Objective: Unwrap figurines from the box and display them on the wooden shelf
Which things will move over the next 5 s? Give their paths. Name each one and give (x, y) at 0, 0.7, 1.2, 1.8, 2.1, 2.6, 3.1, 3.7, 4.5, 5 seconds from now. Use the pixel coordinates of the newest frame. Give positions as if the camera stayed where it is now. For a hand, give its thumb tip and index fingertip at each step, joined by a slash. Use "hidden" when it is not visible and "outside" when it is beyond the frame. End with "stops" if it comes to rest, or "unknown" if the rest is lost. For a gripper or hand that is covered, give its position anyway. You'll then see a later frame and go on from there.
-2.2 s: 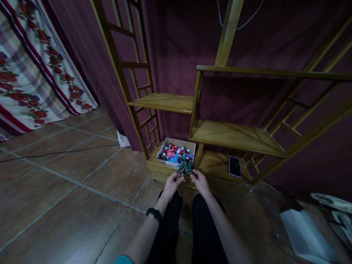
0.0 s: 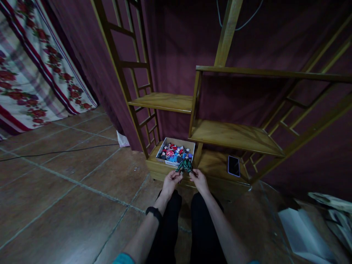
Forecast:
figurine in green trousers: (185, 166) (185, 167) (187, 167) (190, 171) (191, 173) (188, 169) (183, 167) (183, 167) (184, 167) (187, 168)
left hand: (183, 177)/(180, 174) (183, 177)/(178, 174) (184, 179)/(181, 173) (185, 181)/(185, 175) (186, 182)/(187, 177) (184, 179)/(184, 174) (181, 177)/(182, 173) (180, 174)/(181, 172) (182, 175)/(182, 171) (185, 179)/(184, 175)

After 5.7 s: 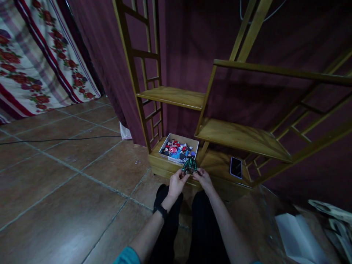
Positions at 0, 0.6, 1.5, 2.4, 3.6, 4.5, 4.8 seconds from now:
figurine in green trousers: (190, 165) (190, 166) (191, 167) (191, 166) (199, 173) (236, 152) (330, 101)
left hand: (188, 176)/(186, 178) (188, 176)/(185, 178) (189, 176)/(187, 174) (187, 175)/(187, 170) (190, 182)/(195, 177) (234, 165)/(226, 158) (330, 122)/(305, 113)
right hand: (194, 173)/(197, 171) (194, 173)/(196, 172) (194, 173)/(198, 171) (194, 173)/(196, 171) (199, 173)/(199, 171) (250, 170)/(249, 162) (346, 134)/(335, 126)

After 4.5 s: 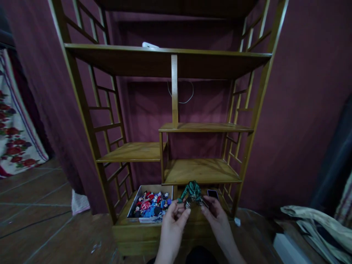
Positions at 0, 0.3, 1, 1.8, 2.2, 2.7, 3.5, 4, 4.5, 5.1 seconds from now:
figurine in green trousers: (191, 194) (213, 154) (219, 103) (217, 110) (215, 114) stops
left hand: (190, 210)/(185, 204) (213, 168)/(206, 162) (217, 114)/(212, 109) (215, 117)/(212, 113) (213, 121)/(210, 117) (212, 121)/(208, 117) unknown
right hand: (204, 209)/(204, 199) (226, 170)/(226, 163) (225, 115)/(229, 112) (221, 120)/(223, 118) (221, 124)/(223, 121) stops

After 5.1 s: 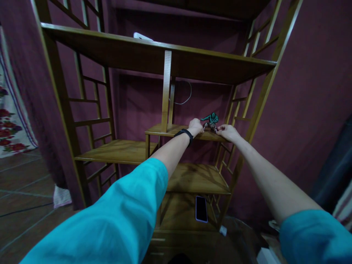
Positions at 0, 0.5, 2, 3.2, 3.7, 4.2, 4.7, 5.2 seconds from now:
white and pink figurine: hidden hidden (128, 206) (129, 201) (127, 220) (132, 230) (135, 235) (137, 241)
left hand: (204, 134)/(201, 129) (201, 126)/(202, 122) (125, 209)/(124, 209) (126, 210)/(126, 210) (124, 231)/(122, 229) (126, 248)/(127, 243) (128, 259)/(131, 249) (127, 251)/(133, 254)

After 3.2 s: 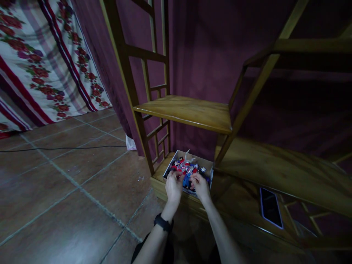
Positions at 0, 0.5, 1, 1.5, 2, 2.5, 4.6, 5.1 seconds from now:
white and pink figurine: (184, 166) (187, 190) (195, 204) (201, 214) (206, 224) (203, 215) (217, 241) (220, 235)
left hand: (183, 175)/(182, 175) (186, 202)/(183, 197) (193, 225)/(191, 216) (199, 244)/(201, 232) (200, 238)/(203, 237) (202, 231)/(203, 230) (197, 244)/(202, 229) (199, 248)/(205, 232)
right hand: (191, 178)/(190, 178) (197, 200)/(194, 199) (204, 219)/(201, 216) (206, 221)/(202, 222) (205, 227)/(201, 226) (207, 226)/(202, 214) unknown

